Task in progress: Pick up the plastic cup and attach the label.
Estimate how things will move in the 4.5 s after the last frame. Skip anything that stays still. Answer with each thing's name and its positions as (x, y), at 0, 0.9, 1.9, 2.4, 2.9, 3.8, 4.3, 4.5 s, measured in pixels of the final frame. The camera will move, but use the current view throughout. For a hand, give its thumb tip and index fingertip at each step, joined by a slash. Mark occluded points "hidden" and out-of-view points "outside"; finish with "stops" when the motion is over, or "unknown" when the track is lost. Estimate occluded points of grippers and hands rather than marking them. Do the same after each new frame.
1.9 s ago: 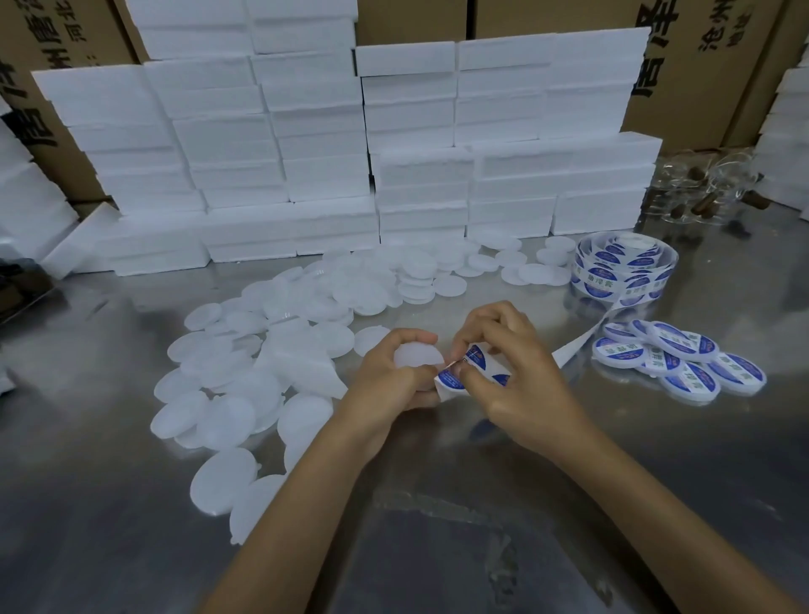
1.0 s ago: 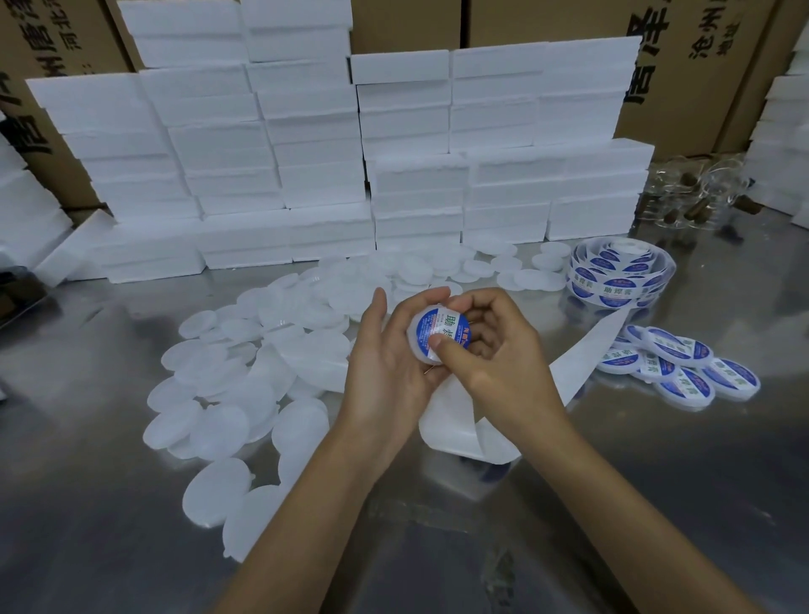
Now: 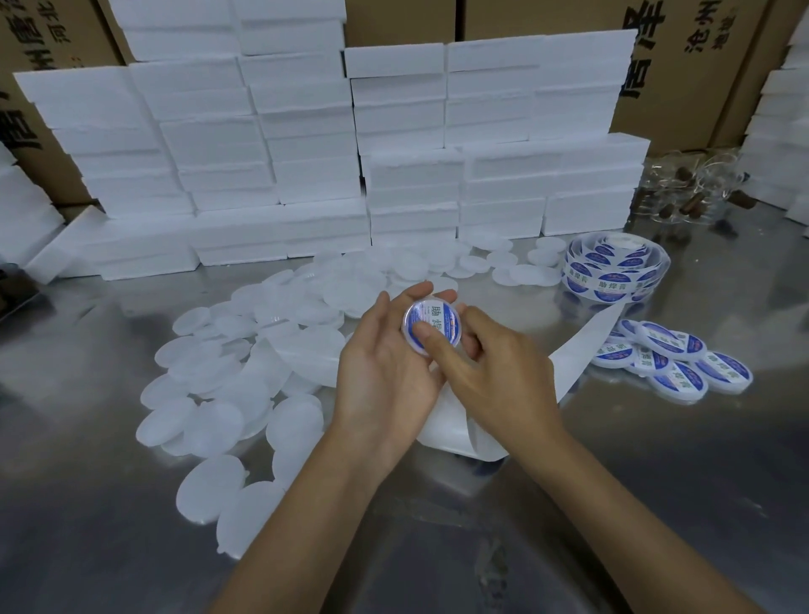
label roll with trailing backing strip: (465, 441) (465, 441) (465, 441) (465, 441) (465, 441) (479, 433) (493, 393) (495, 381)
round translucent plastic cup: (431, 327) (447, 337) (459, 339) (582, 287) (743, 345) stops
round translucent plastic cup: (291, 458) (291, 458) (291, 458) (291, 458) (291, 458) (384, 379) (427, 321) (424, 330)
round blue and white label: (431, 325) (447, 337) (459, 339) (582, 287) (743, 344) stops
left hand: (391, 298)/(433, 291) (450, 339)/(457, 304) (455, 344)/(446, 313) (396, 312)/(411, 294) (335, 336)/(362, 337) (394, 372)/(402, 371) (426, 311)/(439, 312) (421, 319)/(433, 316)
right hand: (419, 326)/(462, 358) (471, 315)/(467, 353) (468, 325)/(495, 367) (573, 294)/(543, 323) (605, 322)/(577, 324) (482, 480)/(459, 431) (471, 373)/(467, 384) (477, 361)/(469, 366)

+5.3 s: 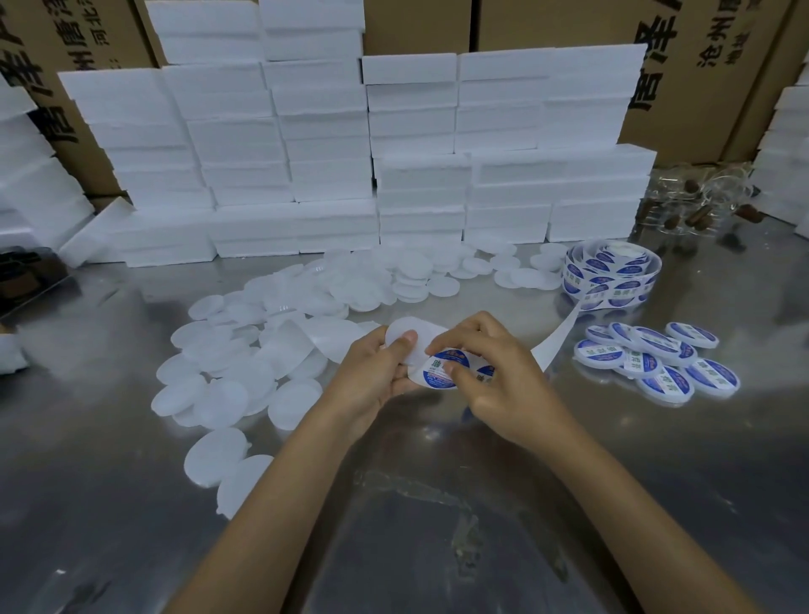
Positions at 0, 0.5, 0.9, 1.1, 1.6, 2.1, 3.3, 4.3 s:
label roll with trailing backing strip: (470, 370) (470, 353) (480, 354) (469, 440) stops
round translucent plastic cup: (410, 341) (406, 337) (373, 310) (378, 301) (444, 330) (451, 329) (467, 331) (440, 342)
round blue and white label: (444, 370) (447, 353) (494, 303) (474, 312) (453, 330) (456, 331) (466, 332) (440, 341)
left hand: (411, 332)/(421, 333) (404, 332)/(410, 325) (369, 301)/(372, 319) (372, 292)/(386, 289) (391, 288)/(450, 288) (406, 290)/(458, 296) (477, 339)/(472, 303) (434, 306)/(420, 319)
right hand: (447, 363)/(427, 348) (448, 351)/(448, 341) (486, 322)/(497, 283) (470, 329)/(477, 290) (437, 337)/(448, 307) (440, 337)/(451, 310) (491, 297)/(491, 360) (451, 323)/(446, 364)

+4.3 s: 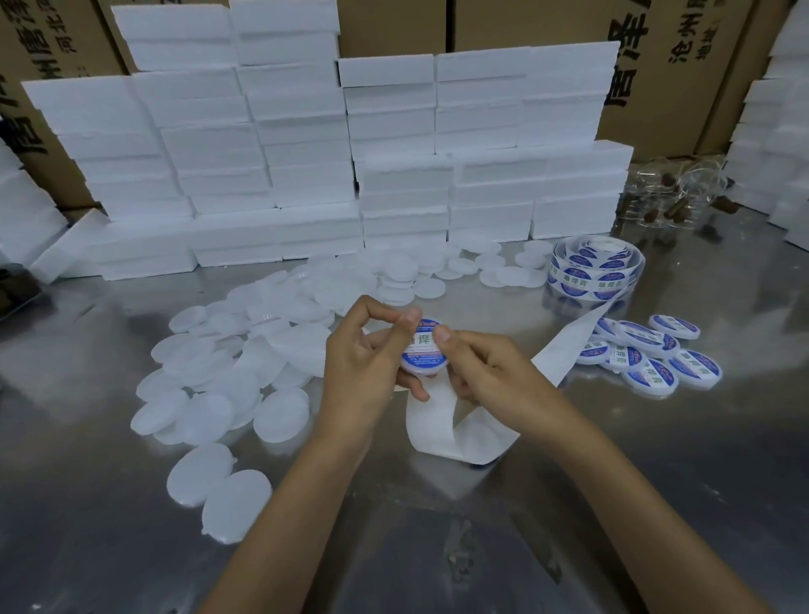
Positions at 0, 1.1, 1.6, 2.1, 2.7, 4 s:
label roll with trailing backing strip: (460, 443) (460, 443) (460, 443) (466, 440) (470, 404) (422, 394)
round translucent plastic cup: (425, 347) (638, 332) stops
round translucent plastic cup: (281, 414) (281, 414) (295, 410) (301, 386) (412, 360) (352, 342)
round blue and white label: (425, 346) (638, 329) stops
round blue and white label: hidden hidden hidden hidden (457, 405) (477, 366)
left hand: (417, 310)/(405, 324) (313, 353)/(334, 347) (303, 408)/(304, 392) (299, 359)/(319, 331) (452, 364)/(436, 330) (372, 347)/(353, 309)
right hand: (435, 326)/(433, 368) (573, 331)/(559, 333) (507, 338)/(500, 355) (464, 456)/(442, 432) (457, 396)/(444, 400) (475, 365)/(485, 349)

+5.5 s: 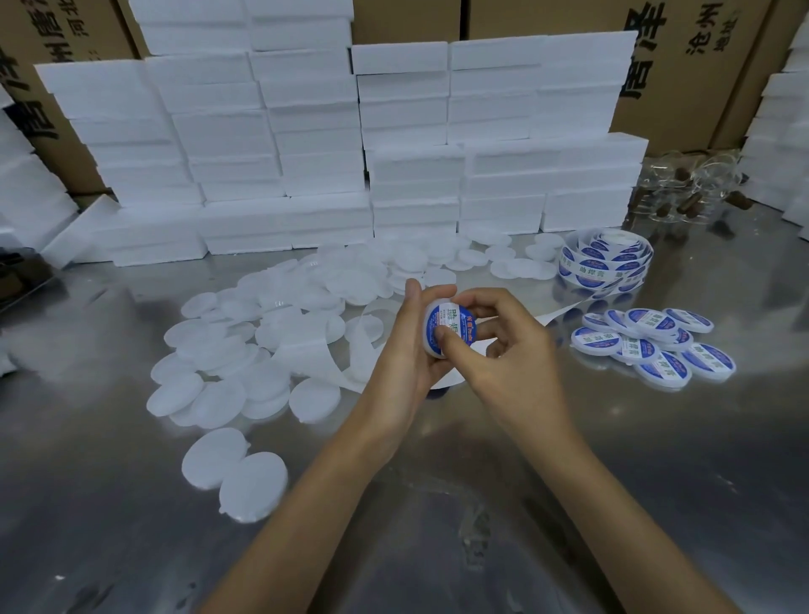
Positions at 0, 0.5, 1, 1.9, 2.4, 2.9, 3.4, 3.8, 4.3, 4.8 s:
round translucent plastic cup: (446, 328) (451, 327) (465, 339) (448, 342) (486, 327) (564, 345) stops
round translucent plastic cup: (315, 399) (315, 399) (315, 399) (315, 399) (315, 399) (315, 399) (314, 396) (397, 411) (402, 328) (370, 312)
round blue and white label: (450, 328) (451, 327) (465, 339) (448, 342) (486, 327) (564, 343) stops
left hand: (412, 287)/(456, 296) (397, 288)/(457, 295) (469, 345)/(461, 307) (451, 327)/(446, 314) (474, 375)/(458, 299) (451, 411)/(478, 422) (329, 411)/(319, 365) (418, 447)/(417, 372) (408, 330)/(426, 299) (400, 328)/(392, 287)
right hand: (440, 328)/(452, 304) (424, 337)/(479, 332) (493, 306)/(496, 372) (467, 326)/(472, 372) (506, 316)/(494, 368) (582, 315)/(545, 334) (522, 333)/(505, 350) (428, 380)/(433, 419) (465, 351)/(452, 345) (448, 353)/(444, 365)

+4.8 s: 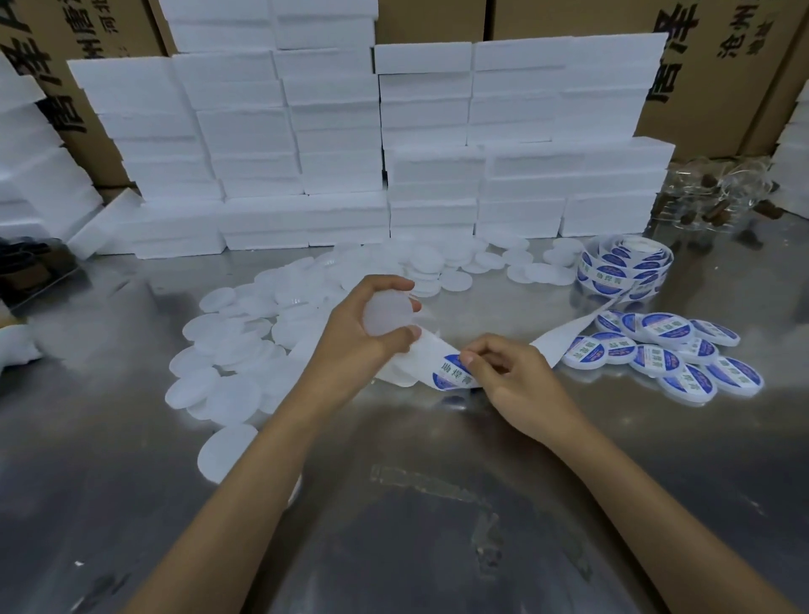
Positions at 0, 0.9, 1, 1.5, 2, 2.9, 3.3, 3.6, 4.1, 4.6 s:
label roll with trailing backing strip: (461, 371) (466, 384) (467, 384) (468, 385) (453, 408) stops
round translucent plastic cup: (388, 314) (393, 341) (391, 343) (388, 344) (375, 336) (436, 336) (448, 342) (448, 337) (452, 336) (469, 347)
round blue and white label: (455, 372) (444, 384) (441, 385) (440, 387) (483, 339) (452, 339) (456, 341) (453, 336) (453, 334) (469, 347)
left hand: (417, 331)/(411, 289) (430, 356)/(410, 314) (427, 359)/(407, 318) (424, 357)/(403, 319) (400, 348)/(386, 312) (391, 290)/(448, 303) (412, 296)/(466, 311) (418, 299)/(461, 309) (414, 299)/(464, 300) (465, 328)/(491, 310)
right hand: (464, 357)/(460, 369) (458, 388)/(427, 355) (454, 388)/(420, 368) (446, 381)/(428, 374) (483, 356)/(487, 332) (437, 340)/(462, 319) (440, 341)/(465, 320) (442, 343)/(458, 316) (426, 348)/(488, 340) (496, 313)/(491, 377)

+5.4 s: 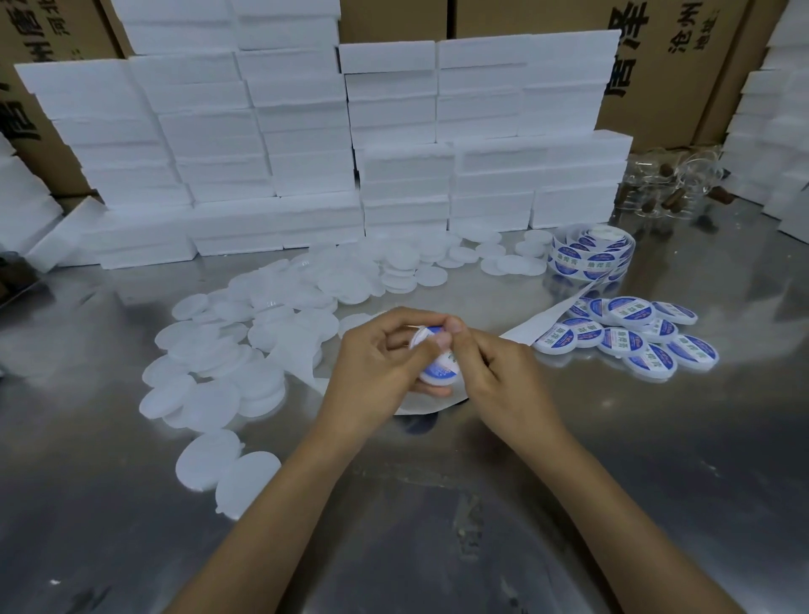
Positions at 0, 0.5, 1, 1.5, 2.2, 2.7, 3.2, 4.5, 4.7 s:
label roll with trailing backing strip: (436, 403) (436, 403) (436, 403) (436, 403) (436, 403) (434, 359) (444, 344) (436, 380) (436, 380)
round translucent plastic cup: (436, 356) (541, 299) (593, 326) stops
round translucent plastic cup: (247, 482) (247, 482) (247, 482) (238, 495) (376, 312) (359, 291) (370, 311) (339, 292) (386, 304)
round blue and white label: (436, 356) (541, 299) (593, 325) stops
round blue and white label: hidden hidden hidden hidden hidden (414, 358) (423, 358) (447, 314) (444, 314)
left hand: (447, 333)/(449, 320) (379, 300)/(401, 291) (355, 303)/(385, 298) (229, 298)/(257, 289) (384, 310)/(398, 280) (374, 297)/(375, 263) (405, 326)/(382, 284) (328, 264)/(343, 255) (336, 263)/(397, 271)
right hand: (451, 321)/(466, 377) (549, 306)/(527, 333) (527, 328)/(513, 338) (266, 505)/(245, 460) (411, 345)/(421, 302) (421, 360)/(428, 371) (426, 362)/(417, 354) (440, 320)/(451, 298) (438, 318)/(448, 295)

